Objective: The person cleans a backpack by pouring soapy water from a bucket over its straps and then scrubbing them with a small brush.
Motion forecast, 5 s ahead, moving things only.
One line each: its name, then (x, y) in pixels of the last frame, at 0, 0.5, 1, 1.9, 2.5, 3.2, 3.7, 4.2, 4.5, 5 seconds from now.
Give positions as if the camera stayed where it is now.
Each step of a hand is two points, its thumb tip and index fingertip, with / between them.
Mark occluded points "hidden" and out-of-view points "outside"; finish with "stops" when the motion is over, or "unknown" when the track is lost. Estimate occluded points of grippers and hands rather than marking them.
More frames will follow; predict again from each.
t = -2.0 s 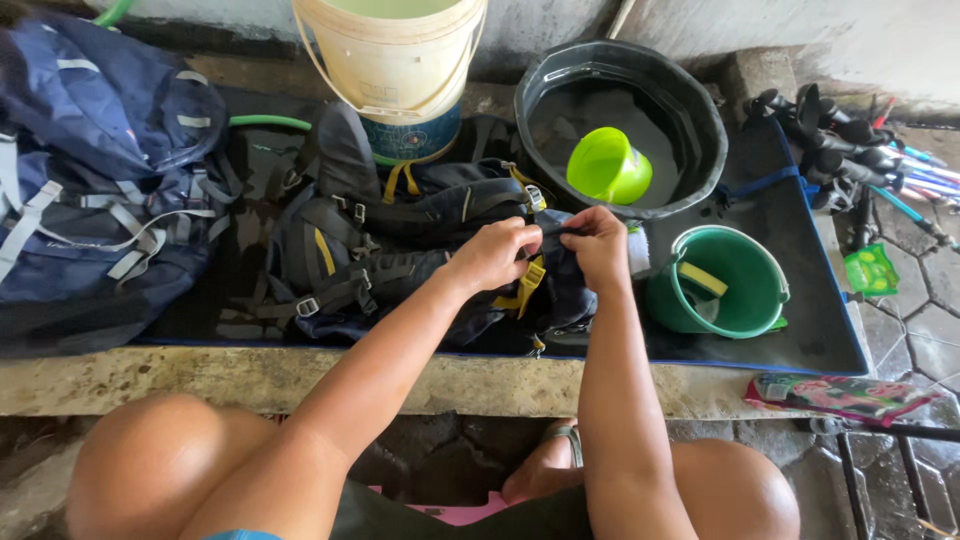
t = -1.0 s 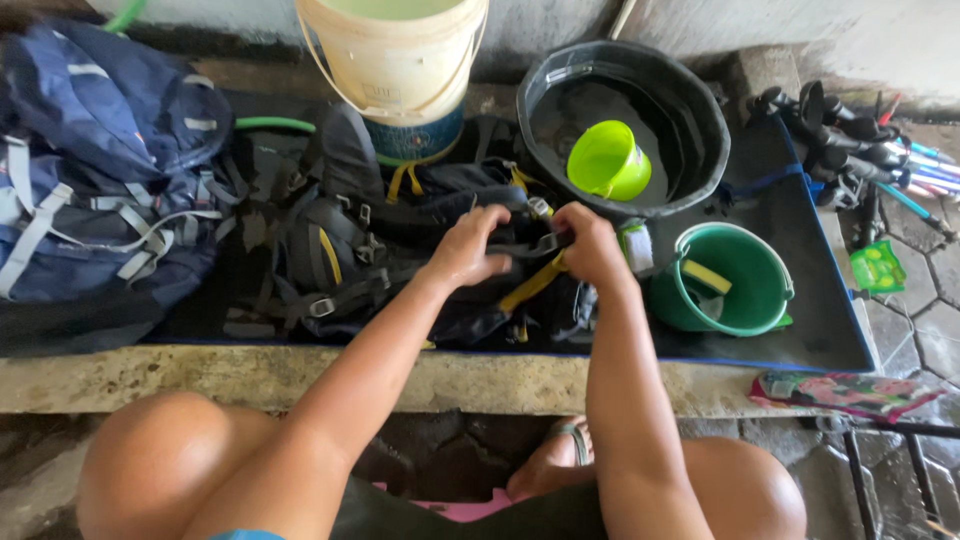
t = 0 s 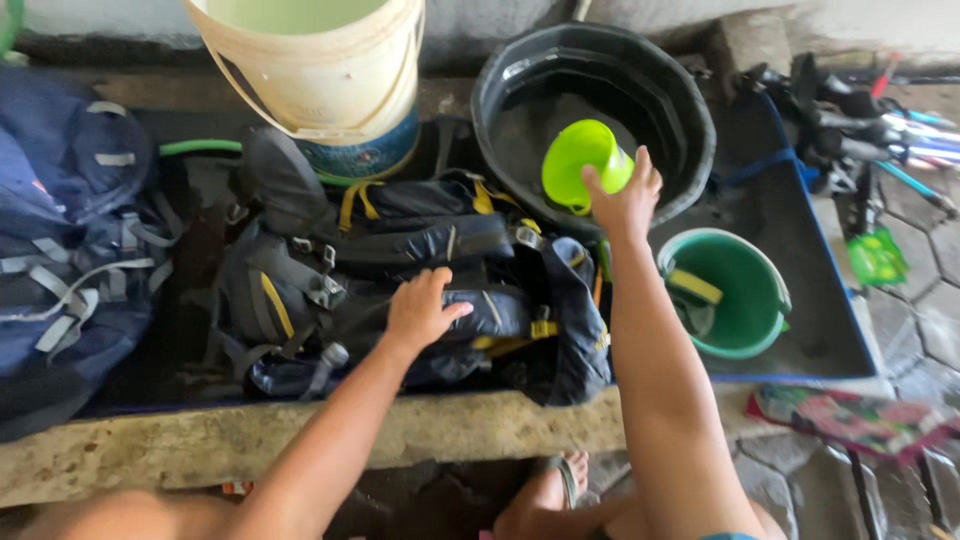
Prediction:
small lime green pail: (585, 165) (553, 186) (514, 157) (490, 278) (623, 166) stops
dark green bucket: (723, 293) (723, 293) (723, 293) (723, 293) (723, 293) (723, 293) (723, 293) (723, 293) (689, 301) (661, 301)
green and white scrub brush: (612, 259) (612, 259) (612, 259) (612, 259) (612, 259) (582, 289) (705, 297) (671, 310) (630, 319) (630, 319)
left hand: (465, 310)/(447, 282) (450, 303)/(448, 250) (494, 248)/(478, 211) (414, 346)/(390, 323) (475, 360)/(451, 307) (464, 366)/(442, 312) (470, 364)/(447, 312) stops
right hand: (582, 174)/(643, 152) (570, 186)/(566, 157) (555, 138)/(551, 111) (506, 258)/(514, 249) (634, 182)/(630, 182) (571, 284)/(602, 267) (681, 284)/(710, 276) (665, 320)/(698, 287) (629, 323)/(640, 298) (619, 350)/(622, 339)

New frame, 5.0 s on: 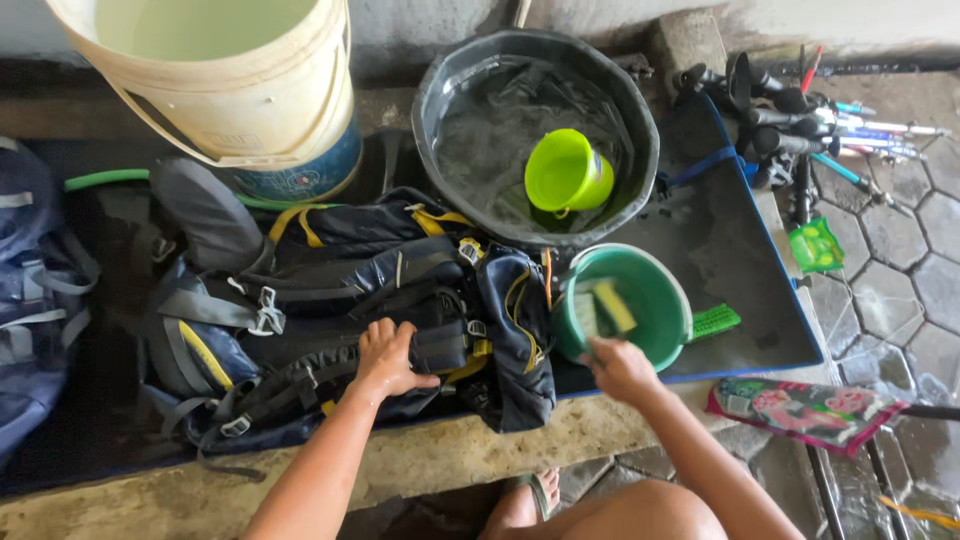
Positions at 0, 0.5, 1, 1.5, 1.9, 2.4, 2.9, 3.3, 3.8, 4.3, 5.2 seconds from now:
small lime green pail: (569, 172) (559, 163) (515, 180) (612, 166) (692, 295) (742, 339) (703, 222) (530, 177) stops
pink floral detergent pouch: (806, 413) (806, 413) (806, 413) (806, 413) (806, 413) (806, 413) (806, 413) (806, 413) (806, 413) (773, 404) (690, 390)
left hand: (436, 386)/(411, 334) (436, 390)/(411, 339) (435, 387)/(413, 338) (430, 393)/(410, 339) (575, 346)/(560, 311) (585, 342)/(567, 325) (512, 335)/(517, 303) (453, 363)/(434, 326) (627, 364)/(628, 360) (720, 397)/(683, 342) (687, 360)/(683, 394)
right hand: (585, 361)/(587, 349) (556, 174)/(610, 152) (547, 179)/(552, 159) (670, 170)/(666, 151) (737, 262)/(724, 231) (739, 298)/(733, 291) (746, 199)/(751, 170) (575, 231)/(591, 211) (817, 414)/(902, 463) (804, 394)/(806, 408) (703, 317)/(698, 332)

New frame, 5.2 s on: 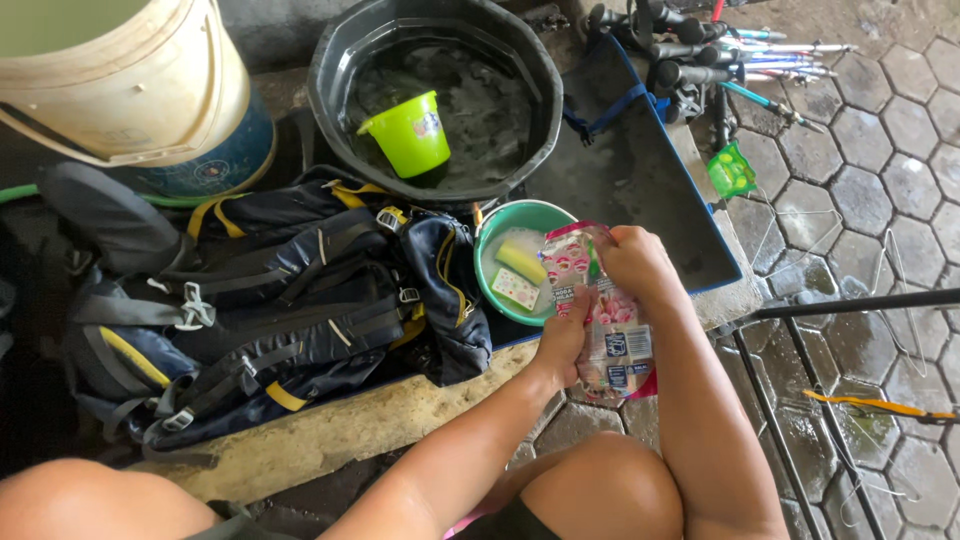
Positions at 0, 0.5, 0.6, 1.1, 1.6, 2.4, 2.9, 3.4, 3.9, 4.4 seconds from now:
black backpack with yellow straps: (273, 307) (273, 307) (273, 307) (273, 307) (273, 307) (273, 307) (273, 307) (273, 296) (259, 309) (241, 327)
green and white scrub brush: (514, 289) (514, 289) (514, 289) (514, 289) (514, 289) (507, 291) (513, 270) (513, 266) (514, 262) (344, 299)
pink floral detergent pouch: (600, 312) (602, 305) (603, 303) (680, 287) (706, 302) (706, 316) stops
left hand: (589, 283)/(597, 317) (604, 275)/(598, 309) (608, 277)/(591, 300) (501, 310)/(497, 301) (371, 323)/(348, 305) (386, 329)/(363, 306) (382, 332)/(363, 307) (352, 342)/(338, 323) (286, 342)/(273, 325) (229, 398)/(212, 375)
right hand: (598, 241)/(599, 256) (609, 240)/(611, 254) (629, 254)/(628, 267) (723, 282)/(705, 299) (722, 309)/(743, 316) (484, 274)/(503, 242) (512, 262)/(526, 265) (503, 302)/(516, 246) (510, 285)/(537, 273) (328, 322)/(332, 297)

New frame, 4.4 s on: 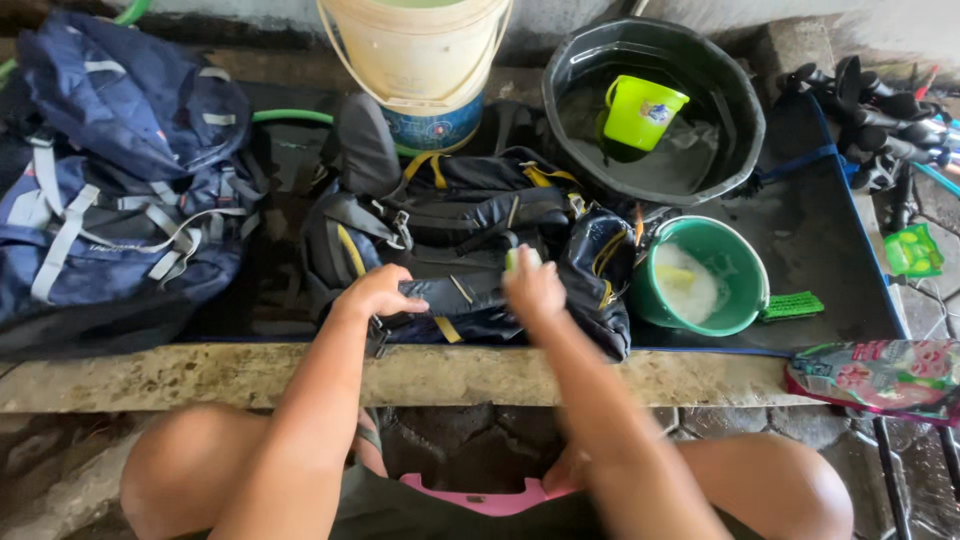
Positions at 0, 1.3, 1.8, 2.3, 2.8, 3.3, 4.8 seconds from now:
green and white scrub brush: (521, 262) (533, 278) (489, 288) (463, 297) (517, 307) (487, 274) (519, 284)
left hand: (430, 308)/(411, 290) (457, 321)/(460, 288) (424, 312)/(432, 270) (421, 293)/(436, 259) (426, 311)/(417, 273) (412, 329)/(412, 305) (427, 321)/(424, 285)
right hand: (506, 277)/(516, 256) (521, 285)/(554, 265) (477, 309)/(486, 279) (437, 313)/(453, 275) (489, 306)/(532, 297) (472, 295)/(481, 259) (510, 300)/(504, 292)

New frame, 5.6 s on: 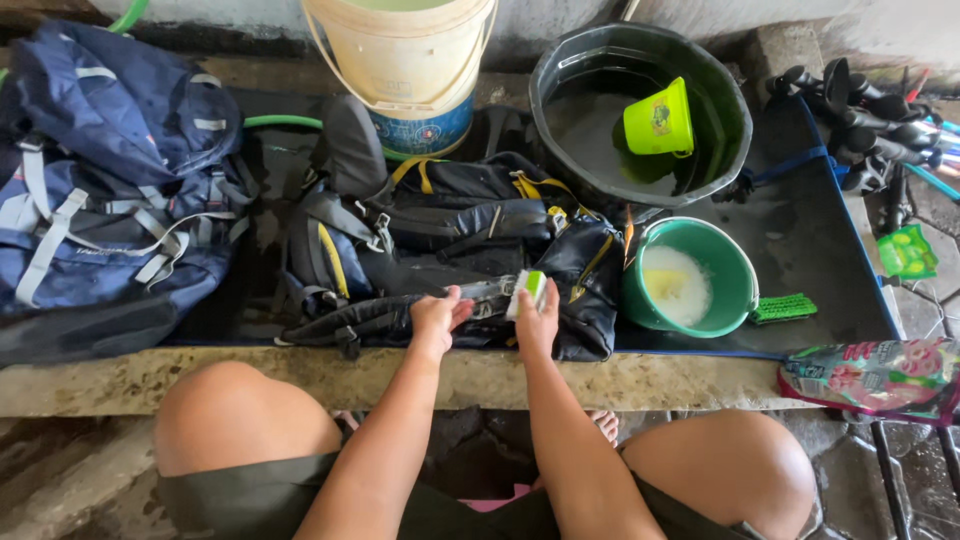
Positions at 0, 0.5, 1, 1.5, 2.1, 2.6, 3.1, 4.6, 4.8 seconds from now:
green and white scrub brush: (528, 293) (511, 288) (489, 332) stops
left hand: (457, 286)/(455, 293) (431, 296)/(430, 300) (503, 290)/(516, 278) (509, 288)/(509, 289) (510, 300)/(515, 280) (509, 284)/(508, 281) (506, 291)/(516, 289) (486, 287)/(483, 292) (486, 285)/(480, 285)
right hand: (522, 290)/(552, 279) (499, 300)/(509, 272) (504, 312)/(505, 308) (522, 292)/(514, 288) (526, 288)/(521, 289) (527, 290)/(520, 272) (517, 290)/(516, 273) (543, 290)/(545, 288) (550, 280)/(548, 279)

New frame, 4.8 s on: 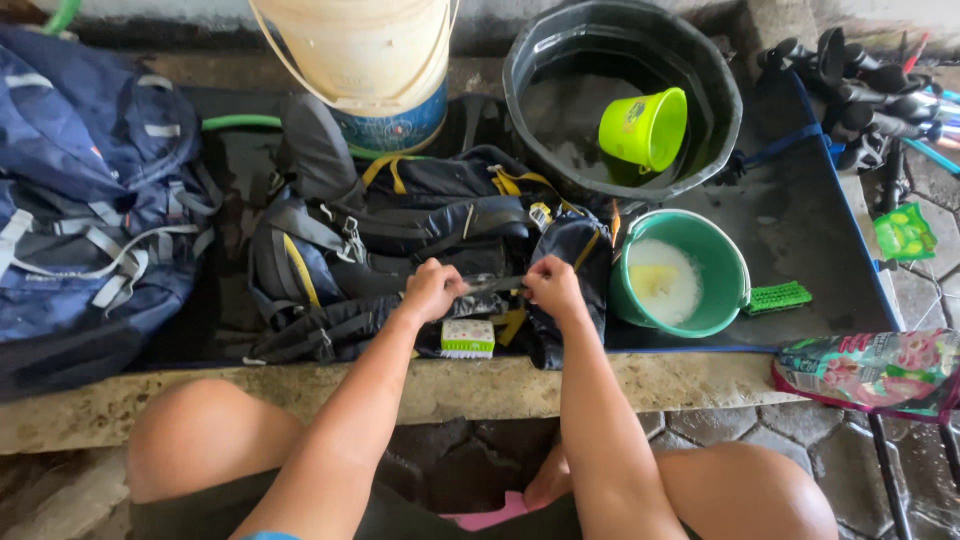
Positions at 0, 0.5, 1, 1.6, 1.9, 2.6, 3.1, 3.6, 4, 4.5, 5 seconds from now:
green and white scrub brush: (466, 337) (462, 341) (482, 297) (434, 304) (507, 287) (379, 318) (433, 299) (471, 281) (345, 310) (331, 299) (406, 284)
left hand: (464, 289)/(458, 288) (472, 290)/(462, 295) (448, 287)/(449, 288) (417, 305)/(415, 291) (421, 321)/(414, 295) (356, 332)/(349, 322) (344, 329)/(340, 332) (348, 348)/(348, 321) (353, 326)/(358, 306) (336, 298)/(351, 275) (341, 283)/(334, 270)
right hand: (530, 280)/(528, 278) (468, 356)/(483, 322) (486, 308)/(494, 289) (424, 330)/(422, 294) (494, 308)/(503, 292) (362, 341)/(378, 301) (411, 326)/(442, 309) (468, 314)/(468, 305) (342, 340)/(348, 292) (321, 325)/(343, 272) (389, 303)/(428, 266)

